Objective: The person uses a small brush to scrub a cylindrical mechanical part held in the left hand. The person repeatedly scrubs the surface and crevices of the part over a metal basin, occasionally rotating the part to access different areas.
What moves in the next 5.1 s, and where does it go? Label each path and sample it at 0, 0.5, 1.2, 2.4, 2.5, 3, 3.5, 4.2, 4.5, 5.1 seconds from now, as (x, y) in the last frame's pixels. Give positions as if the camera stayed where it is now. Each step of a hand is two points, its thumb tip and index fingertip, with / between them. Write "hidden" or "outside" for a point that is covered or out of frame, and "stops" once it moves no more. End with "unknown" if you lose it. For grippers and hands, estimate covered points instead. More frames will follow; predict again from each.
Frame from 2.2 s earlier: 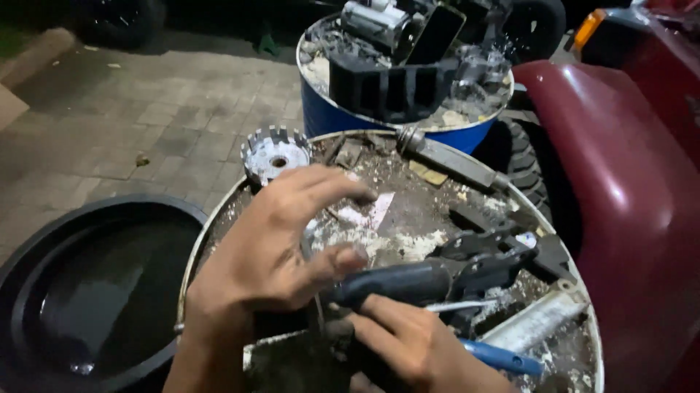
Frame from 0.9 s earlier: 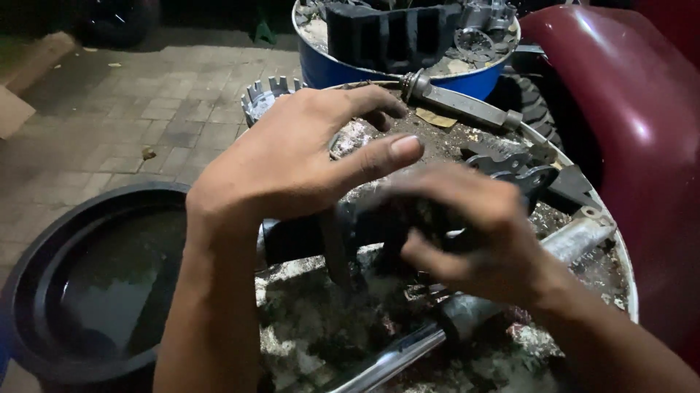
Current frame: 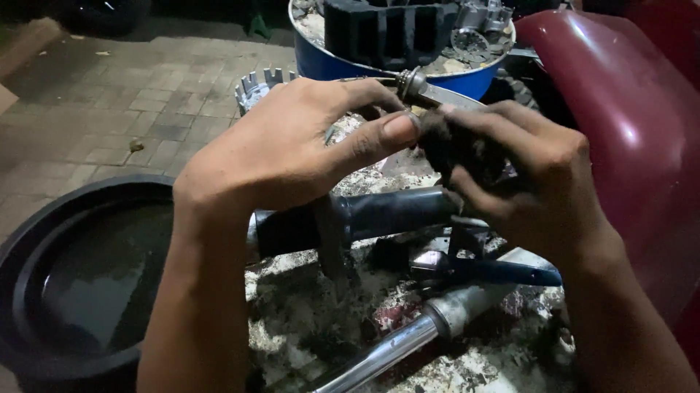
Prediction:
black shock absorber strut: (383, 214) (387, 214) (390, 212) (380, 211) (378, 210) (371, 210) (376, 211) (368, 205) (365, 204) (374, 207)
small dark scrubbing pad: (454, 147) (444, 158) (414, 182) (497, 144) (523, 135) (527, 131) (536, 123) (532, 142) (516, 154) (463, 159)
left hand: (407, 124)/(409, 127) (409, 124)/(407, 131) (414, 123)/(403, 118) (406, 127)/(408, 120) (403, 124)/(407, 119) (398, 123)/(408, 126) (402, 120)/(405, 120) (392, 112)/(404, 123) (394, 114)/(404, 125) (408, 128)/(403, 136)
right hand: (445, 178)/(440, 125) (437, 187)/(419, 145) (415, 204)/(399, 174) (492, 149)/(491, 138) (515, 147)/(515, 126) (512, 161)/(505, 129) (544, 128)/(536, 110) (519, 156)/(540, 138) (506, 157)/(519, 170) (466, 165)/(453, 161)

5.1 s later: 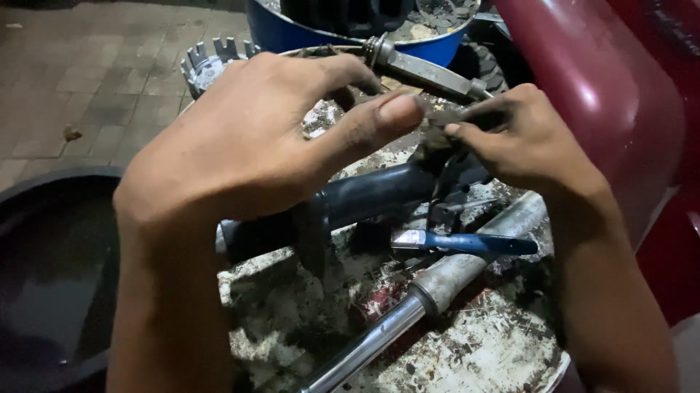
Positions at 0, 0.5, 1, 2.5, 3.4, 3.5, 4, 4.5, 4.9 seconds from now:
black shock absorber strut: (367, 194) (377, 192) (372, 196) (378, 197) (371, 203) (371, 203) (366, 204) (364, 197) (402, 190)
small dark scrubbing pad: (446, 131) (525, 113) (480, 121) (466, 115) (451, 118) (446, 113) (432, 123) (384, 140) (405, 148)
left hand: (413, 103)/(391, 111) (426, 131)/(387, 88) (436, 139)/(370, 150) (438, 138)/(376, 136) (441, 140)/(380, 132) (437, 141)/(380, 134) (435, 138)/(393, 117) (439, 126)/(397, 99) (432, 131)/(400, 70)
right hand: (450, 138)/(436, 134) (534, 108)/(552, 107) (462, 129)/(479, 152) (471, 120)/(487, 136) (436, 137)/(444, 146) (438, 140)/(445, 144) (417, 157)/(427, 149) (416, 166)/(409, 153) (415, 166)/(422, 153)

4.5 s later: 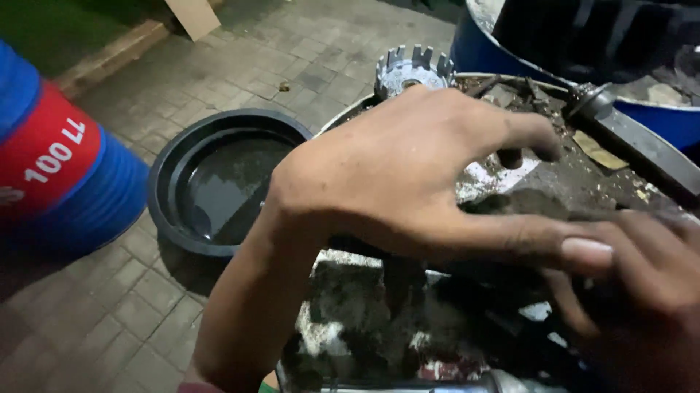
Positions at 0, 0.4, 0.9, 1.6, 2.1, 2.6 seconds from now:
black shock absorber strut: (459, 265) (509, 280) (515, 284) hidden hidden hidden
small dark scrubbing pad: (530, 210) (552, 230) (544, 254) (548, 290) (539, 290) (531, 290)
left hand: (580, 249)/(563, 179) (583, 240)/(586, 148) (579, 238)/(584, 149) (573, 232)/(574, 147) (573, 234)/(568, 154) (570, 227)/(568, 160)
right hand: (556, 256)/(555, 237) (554, 255)/(572, 246) (543, 306)/(548, 253) (547, 298)/(525, 244) unknown

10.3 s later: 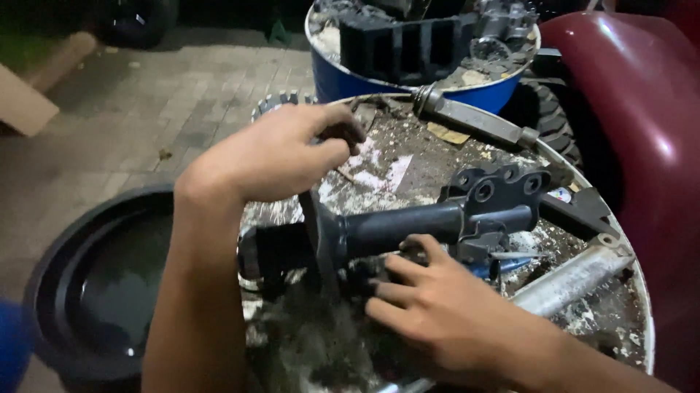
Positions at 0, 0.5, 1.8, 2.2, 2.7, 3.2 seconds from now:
black shock absorber strut: (388, 230) (388, 226) (393, 228) (395, 228) (396, 231) (406, 233)
small dark scrubbing pad: (377, 278) (366, 290) (353, 280) (369, 277) (363, 279) (349, 291)
left hand: (339, 147)/(359, 156) (337, 151)/(356, 155) (343, 157)/(362, 139) (335, 157)/(364, 144) (339, 165)/(367, 145) (346, 180)/(378, 146)
right hand: (413, 322)/(381, 310) (362, 300)/(353, 295) (380, 307)/(346, 286) (393, 324)/(378, 285) (369, 318)/(375, 306) (371, 325)/(348, 297)

